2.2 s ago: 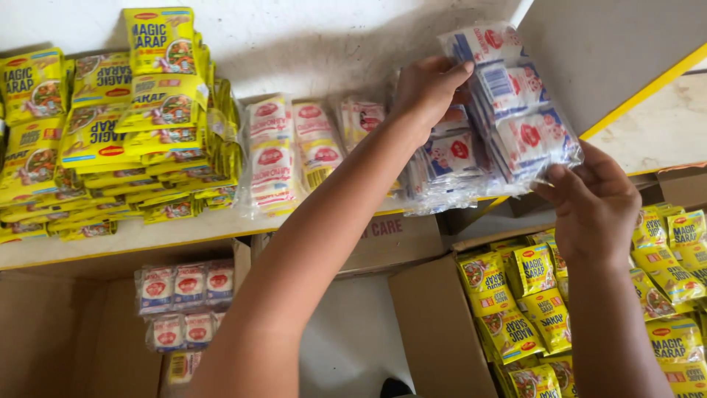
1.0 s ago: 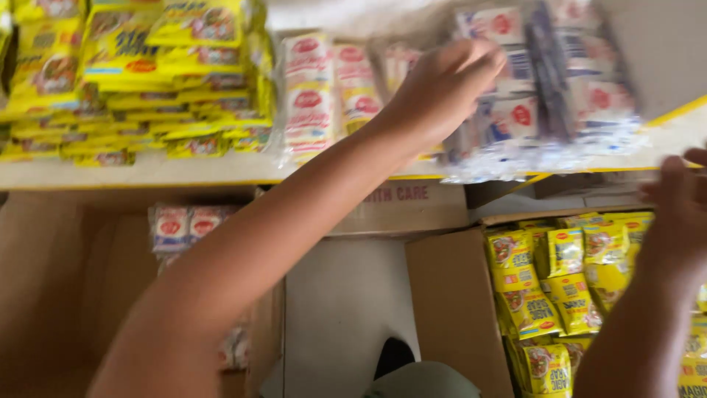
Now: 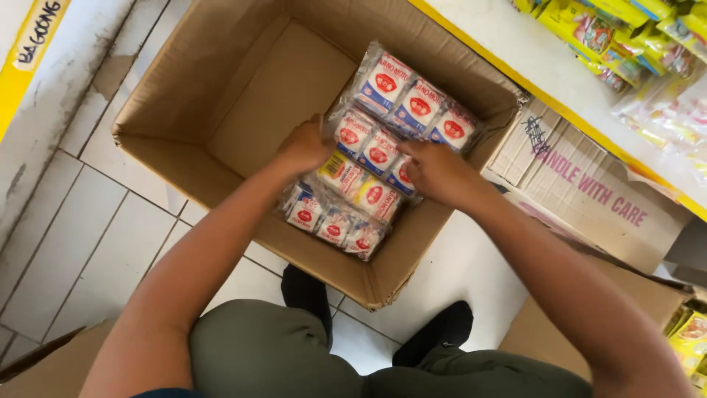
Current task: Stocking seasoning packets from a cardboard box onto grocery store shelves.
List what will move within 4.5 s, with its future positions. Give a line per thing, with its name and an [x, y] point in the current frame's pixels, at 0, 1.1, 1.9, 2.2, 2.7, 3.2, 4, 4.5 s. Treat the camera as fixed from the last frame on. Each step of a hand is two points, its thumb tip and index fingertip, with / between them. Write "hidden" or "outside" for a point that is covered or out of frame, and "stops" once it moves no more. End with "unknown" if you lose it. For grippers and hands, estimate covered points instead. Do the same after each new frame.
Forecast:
blue and white Ajinomoto pack: [377, 154] [372, 165] [400, 161] [424, 171] [508, 220] outside outside outside
left hand: [333, 142]/[323, 131] [346, 156]/[351, 134] [363, 128]/[369, 118] [377, 126]/[386, 128] [454, 152]/[458, 163] outside outside outside
right hand: [406, 169]/[399, 154] [395, 191]/[399, 148] [430, 199]/[408, 167] [451, 217]/[427, 179] [550, 317]/[523, 241] outside outside outside

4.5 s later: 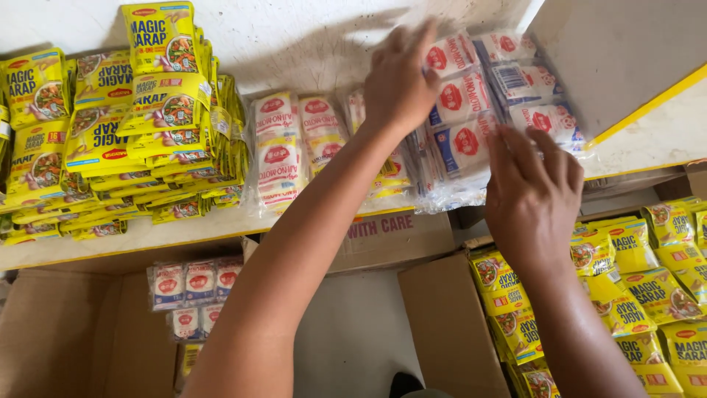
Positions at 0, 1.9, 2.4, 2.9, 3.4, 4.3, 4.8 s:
blue and white Ajinomoto pack: [455, 99] hidden hidden hidden hidden hidden [486, 84]
yellow and white Ajinomoto pack: [190, 358] [190, 358] [190, 358] [225, 344] [196, 347] [182, 309] [192, 328]
left hand: [430, 71]/[417, 30] [375, 194]/[367, 179] [203, 345]/[201, 349] [223, 337]/[219, 328] [194, 348]/[203, 328] [177, 309]/[192, 310] [192, 324]/[202, 311]

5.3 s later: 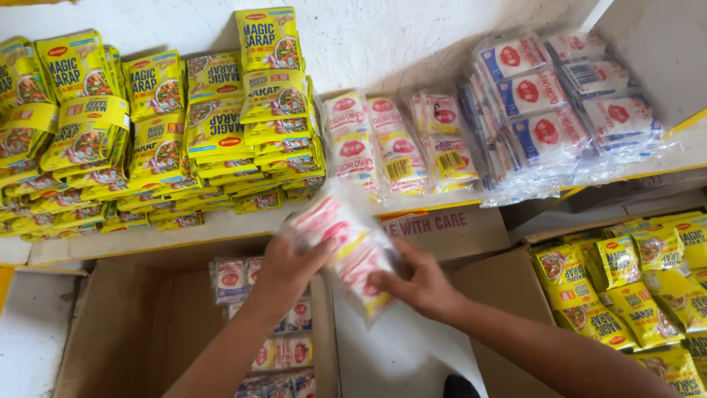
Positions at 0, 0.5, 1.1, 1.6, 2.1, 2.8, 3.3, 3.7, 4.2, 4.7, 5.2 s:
yellow and white Ajinomoto pack: [347, 250] [408, 121] [404, 129] [409, 125] [380, 133] stops
yellow and white Ajinomoto pack: [281, 354] hidden hidden hidden hidden [292, 337] [293, 337] [262, 335] [248, 307] [317, 299] [406, 237]
left hand: [330, 240]/[329, 223] [398, 88]/[361, 62] [378, 101]/[371, 91] [383, 97]/[378, 87] [355, 213]/[350, 204] [270, 333]/[267, 330] [277, 340]/[268, 339] [238, 342]/[240, 325] [196, 308]/[206, 292] [267, 291]/[274, 274] [357, 201]/[357, 183]
right hand: [372, 279]/[368, 247] [426, 151]/[442, 118] [417, 188]/[414, 149] [417, 184]/[408, 153] [385, 225]/[376, 203] [283, 337]/[274, 336] [275, 321]/[264, 309] [283, 348]/[264, 311] [281, 323]/[277, 306] [353, 326]/[347, 310] [439, 300]/[436, 246]

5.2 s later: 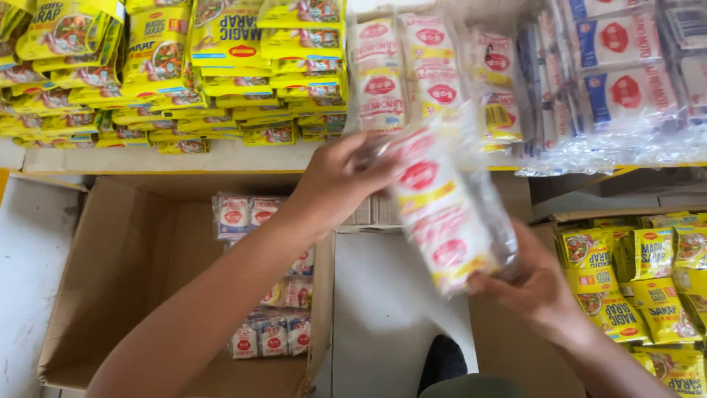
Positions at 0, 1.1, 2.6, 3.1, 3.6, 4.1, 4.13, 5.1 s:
yellow and white Ajinomoto pack: [440, 212] [501, 87] hidden hidden hidden hidden hidden [508, 54]
blue and white Ajinomoto pack: [263, 216] [263, 216] [263, 216] [263, 216] [263, 216] [267, 206] [266, 207] [284, 224]
left hand: [398, 165]/[398, 144] [487, 36]/[487, 35] [264, 300]/[263, 288] [258, 314]/[255, 296] [240, 239]/[238, 235] [249, 203]/[248, 214] [248, 204]/[248, 214] [249, 202]/[257, 197]
right hand: [467, 286]/[471, 227] [521, 192]/[538, 145] [308, 287]/[298, 285] [313, 288]/[305, 286] [292, 276]/[288, 266] [305, 230]/[289, 171] [304, 230]/[289, 171] [333, 266]/[322, 242]

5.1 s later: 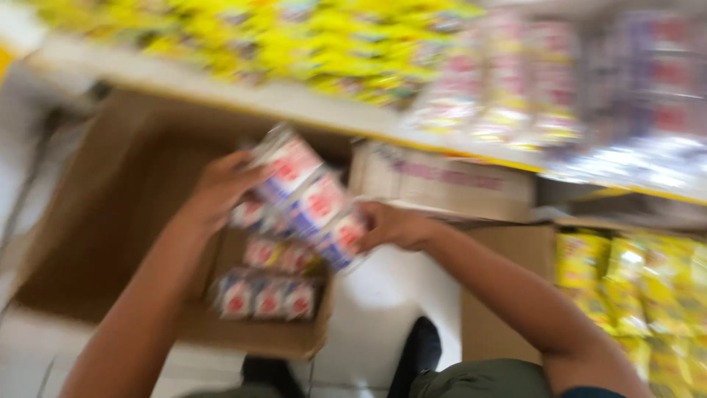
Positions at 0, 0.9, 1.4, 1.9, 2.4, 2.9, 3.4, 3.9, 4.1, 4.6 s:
blue and white Ajinomoto pack: [315, 201] [505, 153] outside [702, 118] [705, 106] outside stops
left hand: [268, 170]/[271, 165] [465, 136]/[474, 117] [693, 51]/[671, 62] [657, 85]/[628, 76] [673, 76]/[639, 65] [418, 178]/[424, 185] [255, 251]/[262, 249] [235, 269]/[227, 271] [240, 274]/[229, 271] [239, 253]/[225, 253]
right hand: [354, 252]/[337, 225] [493, 239]/[489, 221] outside [699, 161]/[692, 173] [684, 151]/[682, 165] [520, 215]/[517, 207] [326, 206]/[313, 195] [347, 208]/[330, 200] [344, 213]/[324, 206] [255, 203]/[243, 203]

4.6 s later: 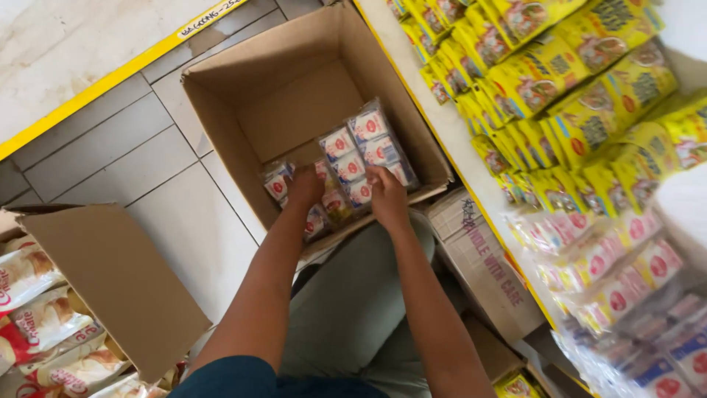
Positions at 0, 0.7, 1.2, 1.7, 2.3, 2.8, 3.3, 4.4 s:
yellow and white Ajinomoto pack: [331, 195] [340, 196] [334, 191] [358, 192] [458, 273] [603, 267] [620, 231] hidden
left hand: [320, 181]/[311, 169] [331, 187]/[326, 170] [329, 192]/[324, 173] [341, 170]/[346, 161] [468, 258]/[468, 248] [617, 247]/[610, 237] [629, 188]/[630, 173] [304, 163]/[308, 149]
right hand: [378, 178]/[370, 169] [378, 160]/[370, 151] [373, 165]/[368, 156] [371, 229]/[372, 207] [448, 309]/[450, 285] [560, 312]/[572, 298] [620, 257]/[619, 253] [445, 210]/[445, 195]

